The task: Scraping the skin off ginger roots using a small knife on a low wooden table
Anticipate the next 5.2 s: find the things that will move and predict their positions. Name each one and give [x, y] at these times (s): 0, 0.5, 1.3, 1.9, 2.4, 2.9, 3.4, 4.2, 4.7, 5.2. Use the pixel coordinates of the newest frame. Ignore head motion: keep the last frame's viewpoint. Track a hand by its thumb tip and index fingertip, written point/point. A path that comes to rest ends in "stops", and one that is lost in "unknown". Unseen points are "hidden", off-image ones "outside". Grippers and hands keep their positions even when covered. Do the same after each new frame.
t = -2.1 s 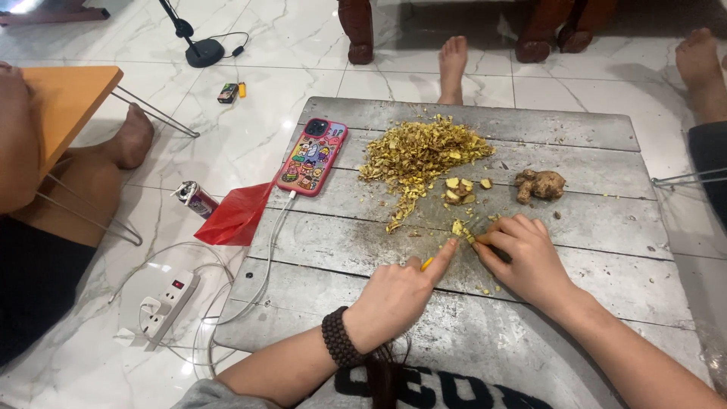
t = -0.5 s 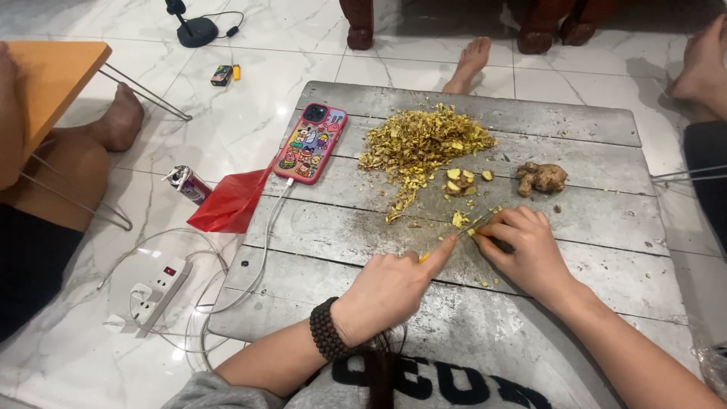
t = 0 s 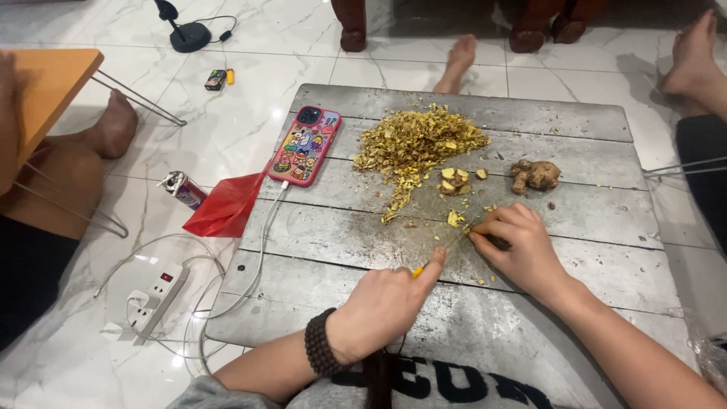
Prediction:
small knife with yellow handle: [445, 249] [442, 239] [443, 243] [443, 237] [443, 241] [443, 229] [428, 213] [466, 250] [450, 242] [441, 233]
small partly peeled ginger piece: [469, 231] [467, 228] [465, 229] [469, 226] [467, 228] [463, 228] [463, 219] [495, 209] [494, 211] [510, 200]
left hand: [417, 288]/[437, 244] [413, 280]/[433, 237] [412, 285]/[438, 241] [409, 282]/[438, 234] [414, 281]/[436, 242] [407, 273]/[434, 226] [399, 260]/[419, 208] [430, 284]/[455, 247] [419, 271]/[440, 237] [410, 266]/[429, 228]
right hand: [475, 240]/[476, 235] [471, 239]/[472, 233] [470, 239]/[473, 236] [473, 238]/[475, 233] [471, 238]/[472, 233] [469, 238]/[468, 229] [469, 228]/[462, 219] [506, 220]/[502, 207] [503, 222]/[497, 205] [511, 212]/[510, 192]

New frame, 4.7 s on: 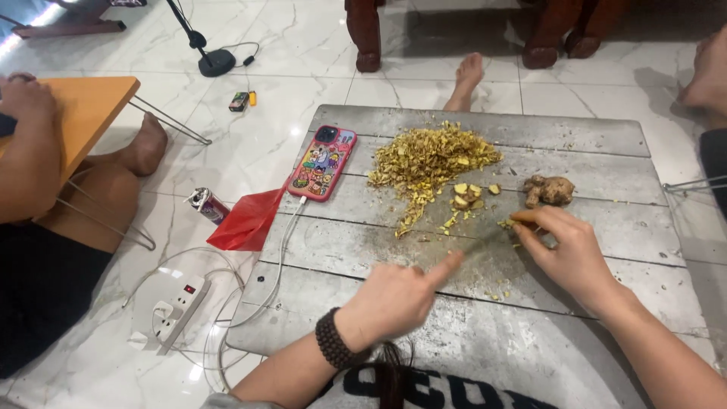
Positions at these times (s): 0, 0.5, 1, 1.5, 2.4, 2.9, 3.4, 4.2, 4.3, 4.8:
small knife with yellow handle: [466, 253] [457, 244] [465, 245] [497, 299] [438, 234] [493, 258] [459, 245] [390, 223] [418, 238] [412, 250]
small partly peeled ginger piece: [510, 223] [526, 212] [524, 215] [528, 210] [527, 212] [532, 208] [526, 214] [499, 232] stops
left hand: [435, 282]/[455, 249] [426, 277]/[444, 239] [437, 272]/[452, 239] [453, 314]/[486, 289] [412, 271]/[426, 229] [454, 286]/[483, 254] [430, 279]/[448, 243] [374, 259]/[387, 229] [394, 270]/[413, 241] [377, 278]/[396, 251]
right hand: [520, 233]/[513, 217] [528, 224]/[526, 204] [529, 226]/[521, 210] [534, 221]/[530, 202] [530, 224]/[528, 210] [536, 217]/[538, 209] [530, 223]/[528, 212] [508, 237]/[503, 232] [504, 238]/[501, 233] [500, 240]/[495, 236]

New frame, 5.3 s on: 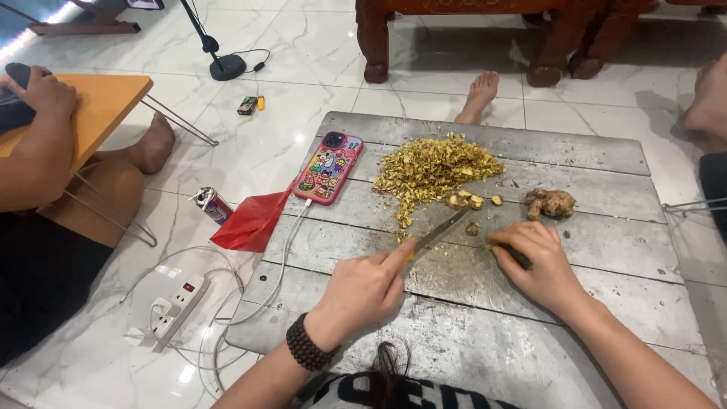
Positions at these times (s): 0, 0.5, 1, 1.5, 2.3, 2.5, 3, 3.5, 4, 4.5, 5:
small knife with yellow handle: [426, 241] [462, 245] [462, 241] [462, 243] [469, 253] [470, 256] [464, 254] [462, 257] [461, 251] [466, 269] [458, 263]
left hand: [398, 272]/[414, 241] [425, 273]/[448, 246] [424, 269]/[447, 242] [424, 272]/[447, 244] [436, 286]/[459, 248] [438, 289]/[462, 251] [429, 283]/[457, 249] [427, 285]/[452, 250] [425, 282]/[446, 245] [436, 302]/[455, 269] [425, 295]/[445, 256]
right hand: [495, 250]/[490, 242] [496, 248]/[496, 245] [495, 250]/[495, 244] [497, 248]/[497, 245] [502, 251]/[501, 244] [503, 252]/[502, 246] [502, 252]/[500, 244] [504, 256]/[501, 246] [504, 262]/[503, 252] [502, 262]/[505, 258] [501, 262]/[499, 254]

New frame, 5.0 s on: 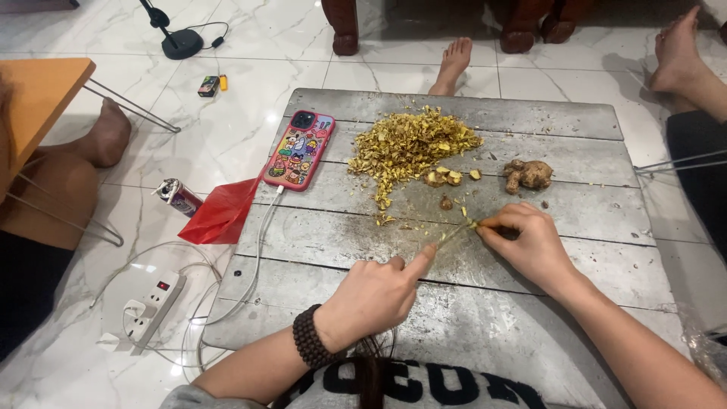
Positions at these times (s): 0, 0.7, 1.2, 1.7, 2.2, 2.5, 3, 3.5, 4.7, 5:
small partly peeled ginger piece: [476, 225] [479, 228] [476, 227] [476, 227] [480, 225] [477, 227] [492, 218] stops
left hand: [408, 279]/[427, 237] [422, 290]/[443, 249] [408, 282]/[427, 240] [409, 284]/[429, 243] [416, 281]/[434, 245] [408, 279]/[433, 242] [408, 280]/[432, 238] [408, 280]/[432, 238] [409, 280]/[436, 251] [408, 278]/[435, 247]
right hand: [484, 237]/[482, 229] [485, 236]/[485, 231] [483, 237]/[482, 233] [483, 235]/[483, 231] [486, 234]/[485, 232] [482, 235]/[485, 232] [494, 229]/[493, 210] [493, 223]/[490, 212] [490, 222]/[485, 219] [491, 216]/[488, 215]

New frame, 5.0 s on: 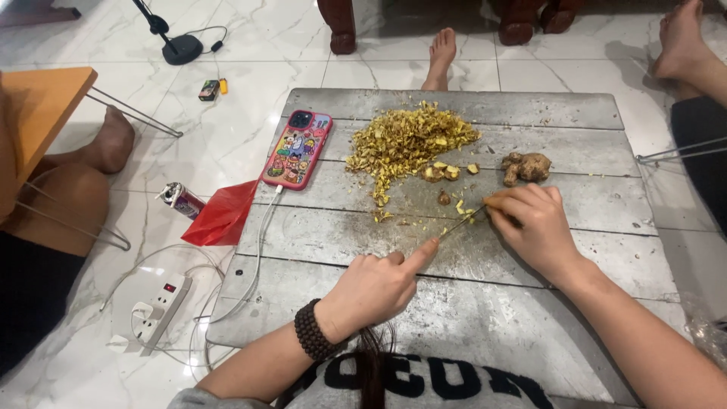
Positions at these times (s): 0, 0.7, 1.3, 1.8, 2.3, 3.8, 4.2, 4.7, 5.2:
small knife with yellow handle: [446, 233] [447, 236] [447, 236] [445, 234] [440, 234] [433, 214] stops
small partly peeled ginger piece: [487, 207] [489, 210] [487, 210] [474, 215] [477, 218] [469, 215] stops
left hand: [408, 271]/[434, 241] [409, 276]/[433, 237] [412, 277]/[432, 238] [410, 275]/[430, 234] [399, 268]/[423, 232] [401, 258]/[418, 212] stops
right hand: [491, 209]/[487, 207] [494, 215]/[487, 205] [494, 219]/[488, 207] [480, 227]/[473, 210] [480, 227]/[479, 202] [472, 229]/[467, 212] [468, 227]/[467, 216] [468, 226]/[467, 218] [468, 242]/[463, 232]

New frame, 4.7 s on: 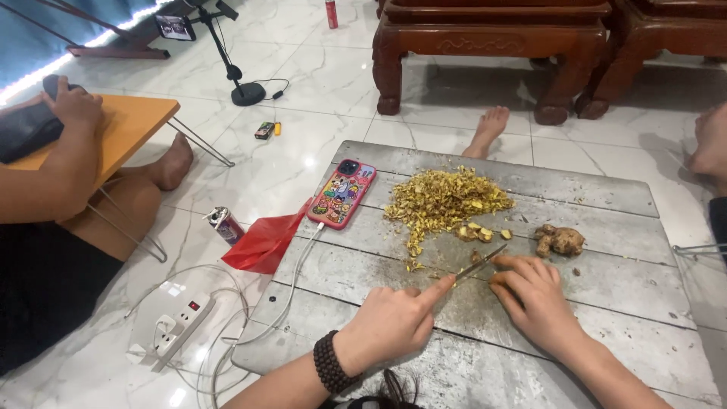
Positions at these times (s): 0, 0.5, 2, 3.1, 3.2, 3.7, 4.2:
small knife with yellow handle: [463, 273] [465, 272] [460, 279] [443, 244] [456, 258] [451, 274] [446, 249]
left hand: [425, 310]/[447, 271] [427, 310]/[446, 272] [423, 311]/[442, 273] [411, 280]/[429, 243] [422, 294]/[441, 255] [415, 303]/[435, 265] [419, 285]/[433, 246]
right hand: [493, 292]/[493, 284] [493, 308]/[488, 297] [504, 294]/[498, 280] [498, 292]/[494, 282] [499, 292]/[495, 281] stops

